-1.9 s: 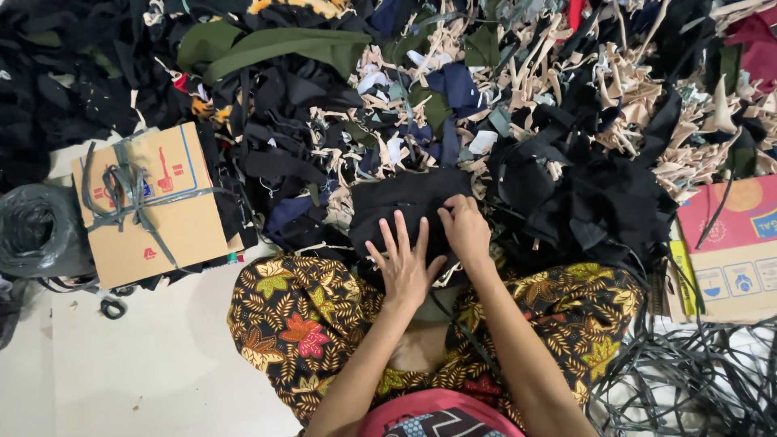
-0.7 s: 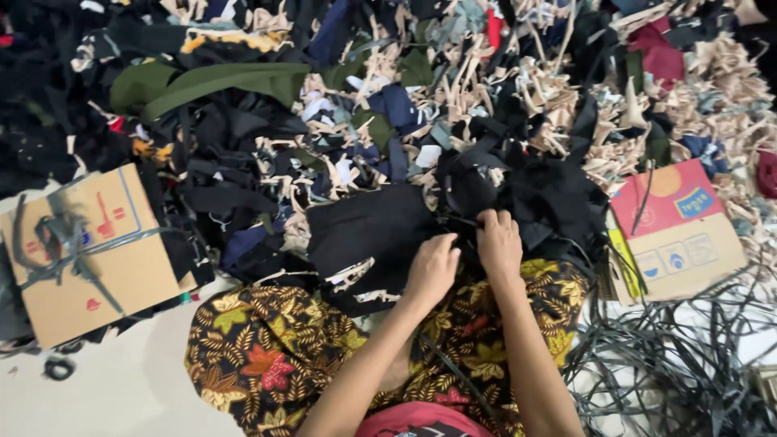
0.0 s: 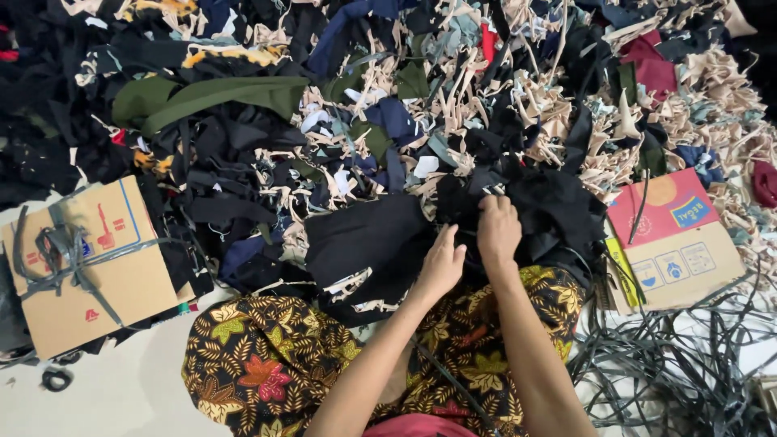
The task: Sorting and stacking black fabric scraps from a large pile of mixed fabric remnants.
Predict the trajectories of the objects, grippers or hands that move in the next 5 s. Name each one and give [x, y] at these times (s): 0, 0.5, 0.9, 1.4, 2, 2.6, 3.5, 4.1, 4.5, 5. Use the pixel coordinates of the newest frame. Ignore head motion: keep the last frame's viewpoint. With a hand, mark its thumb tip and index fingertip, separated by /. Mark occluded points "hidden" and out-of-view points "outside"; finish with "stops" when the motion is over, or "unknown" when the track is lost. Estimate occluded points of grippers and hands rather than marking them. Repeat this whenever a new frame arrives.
long black fabric scrap: [480, 206] [522, 204] [509, 190] [580, 125] [555, 136] [586, 157] [557, 163] [642, 143] [633, 99] [509, 205]
left hand: [463, 243]/[456, 223] [490, 212]/[469, 188] [501, 158]/[513, 147] [538, 79]/[538, 74] [572, 110]/[576, 94] [537, 128]/[527, 110] [536, 117]/[517, 114] [520, 222]/[520, 220] [522, 198]/[535, 186] [456, 153]/[472, 168]
right hand: [485, 213]/[485, 207] [561, 184]/[561, 176] [526, 182]/[533, 169] [642, 135]/[640, 126] [553, 162]/[605, 115] [684, 140]/[674, 141] [620, 175]/[618, 170] outside outside [614, 156]/[629, 137]

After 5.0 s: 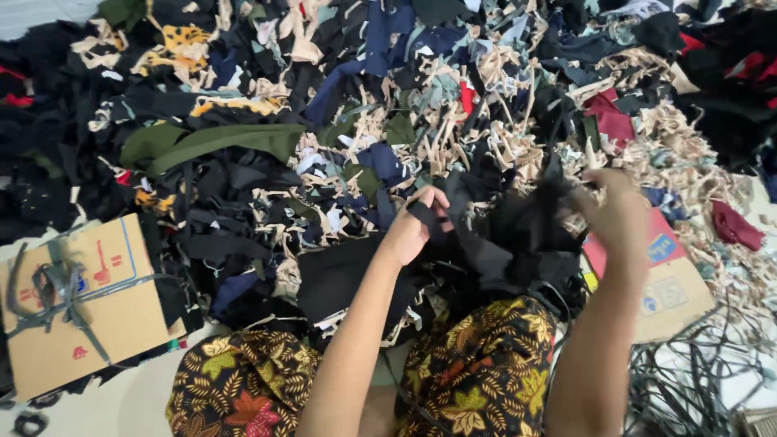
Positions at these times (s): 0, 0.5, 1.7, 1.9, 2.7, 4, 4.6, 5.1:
long black fabric scrap: [486, 237] [413, 227] [359, 324] [344, 294] [343, 311] [329, 223] [359, 275] [360, 284]
left hand: [434, 189]/[449, 202] [307, 160]/[330, 178] [358, 331]/[375, 296] [351, 304]/[367, 287] [349, 293]/[359, 296] [341, 236]/[360, 247] [323, 312]/[327, 317] [322, 351]/[297, 311]
right hand: [574, 193]/[586, 176] [483, 261]/[479, 251] [371, 214]/[365, 190] [384, 290]/[379, 291] [352, 313]/[355, 307] [389, 248]/[353, 258] [407, 301]/[418, 282] [422, 308]/[431, 285]

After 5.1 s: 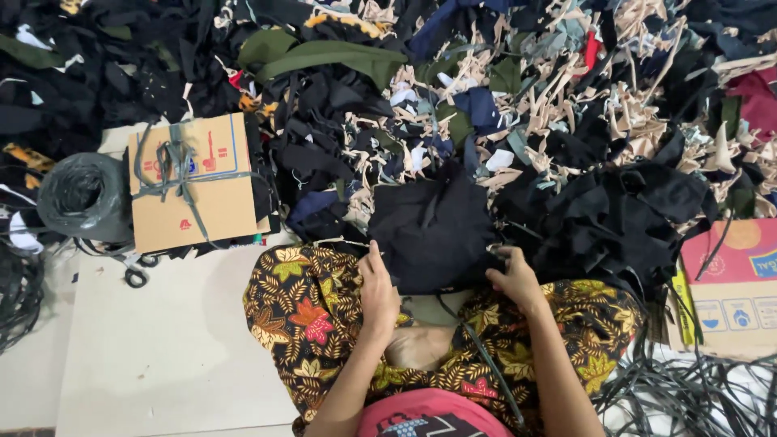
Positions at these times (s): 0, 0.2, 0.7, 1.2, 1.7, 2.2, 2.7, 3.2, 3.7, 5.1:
left hand: [388, 285]/[372, 242] [391, 287]/[371, 242] [436, 250]/[432, 225] [438, 268]/[456, 235] [448, 284]/[443, 278] [430, 243]/[431, 224] [401, 262]/[393, 238] [408, 249]/[394, 240] [393, 284]/[375, 258] [386, 250]/[384, 241]
right hand: [486, 271]/[499, 252] [486, 271]/[509, 242] [466, 199]/[477, 184] [467, 259]/[461, 253] [485, 274]/[479, 268] [483, 190]/[481, 183] [487, 272]/[493, 257] [444, 211]/[445, 200] [500, 254]/[506, 241] [490, 243]/[493, 232]

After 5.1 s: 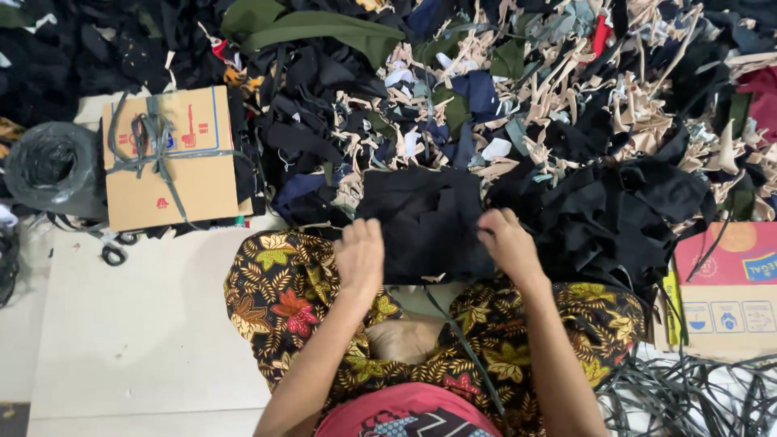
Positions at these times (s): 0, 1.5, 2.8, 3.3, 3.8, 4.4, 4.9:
red and tan cardboard sheet: [730, 289] [730, 289] [758, 289] outside [707, 242] [429, 227] [433, 229]
left hand: [372, 240]/[371, 231] [411, 229]/[414, 198] [673, 260]/[685, 241] [746, 248]/[733, 240] [579, 239]/[572, 233] [378, 262]/[366, 261] [384, 262]/[372, 260]
right hand: [479, 236]/[483, 225] [419, 218]/[424, 189] [706, 331]/[729, 333] [758, 351]/[759, 377] [765, 303]/outside [471, 249]/[486, 228] [412, 247]/[406, 201]

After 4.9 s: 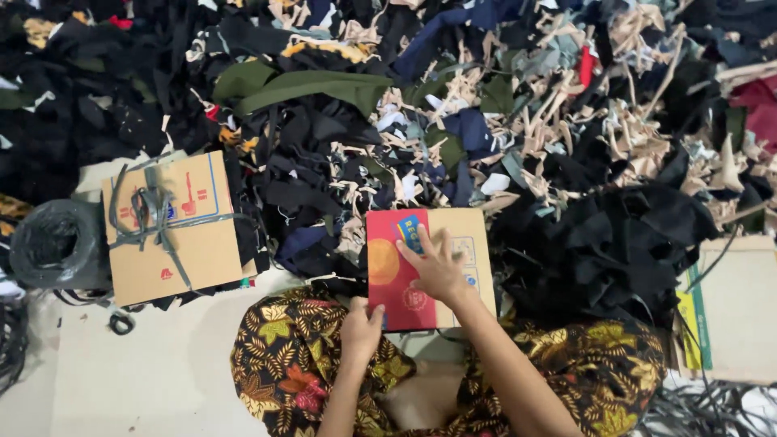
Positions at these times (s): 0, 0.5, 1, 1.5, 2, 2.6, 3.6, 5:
rounded black fabric piece: outside outside outside outside outside outside outside [486, 50]
bunch of navy and mixed fabric scraps: [467, 18] [467, 18] [467, 18] [467, 18] [467, 18] [467, 18] [492, 11] [456, 92]
left hand: [381, 306]/[370, 304] [419, 294]/[403, 249] [419, 302]/[407, 246] [430, 292]/[423, 250] [430, 260]/[430, 243] [447, 92]/[446, 87] [452, 30]/[459, 14] [446, 154]/[448, 144]
right hand: [408, 290]/[399, 244] [410, 259]/[397, 237] [413, 270]/[404, 244] [437, 263]/[424, 240] [437, 263]/[425, 236] [469, 101]/[468, 88] [490, 15]/[487, 41] [483, 115]/[489, 112]

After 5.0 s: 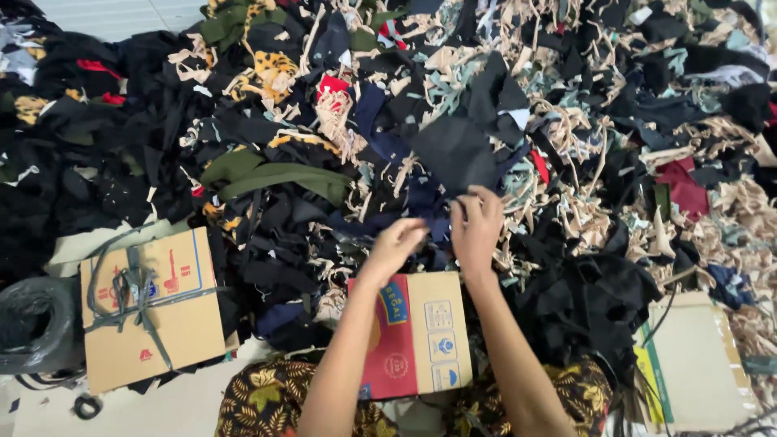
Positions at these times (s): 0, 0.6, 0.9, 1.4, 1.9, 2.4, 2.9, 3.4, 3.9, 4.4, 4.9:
rounded black fabric piece: [455, 153] [421, 343] [402, 316] [389, 304] [390, 306] [381, 308] stops
angular black fabric scrap: [495, 95] [495, 95] [495, 95] [495, 95] [495, 95] [495, 95] [495, 95] [475, 125] [437, 233] [496, 251] [444, 383]
left hand: [424, 231]/[426, 220] [399, 320]/[394, 300] [368, 299]/[358, 291] [352, 300]/[346, 297] [403, 314]/[397, 283] [405, 316]/[398, 287] [419, 313]/[418, 286] [429, 275]/[431, 257] [417, 239]/[425, 237] [472, 271]/[454, 238] [431, 403]/[420, 360]
right hand: [455, 202]/[460, 200] [465, 316]/[460, 311] [448, 296]/[445, 289] [431, 267]/[425, 260] [427, 271]/[429, 270] [417, 351]/[424, 354] [480, 198]/[477, 188] [456, 184]/[454, 165] [428, 276]/[440, 253] [527, 265]/[519, 256] [466, 335]/[462, 329]

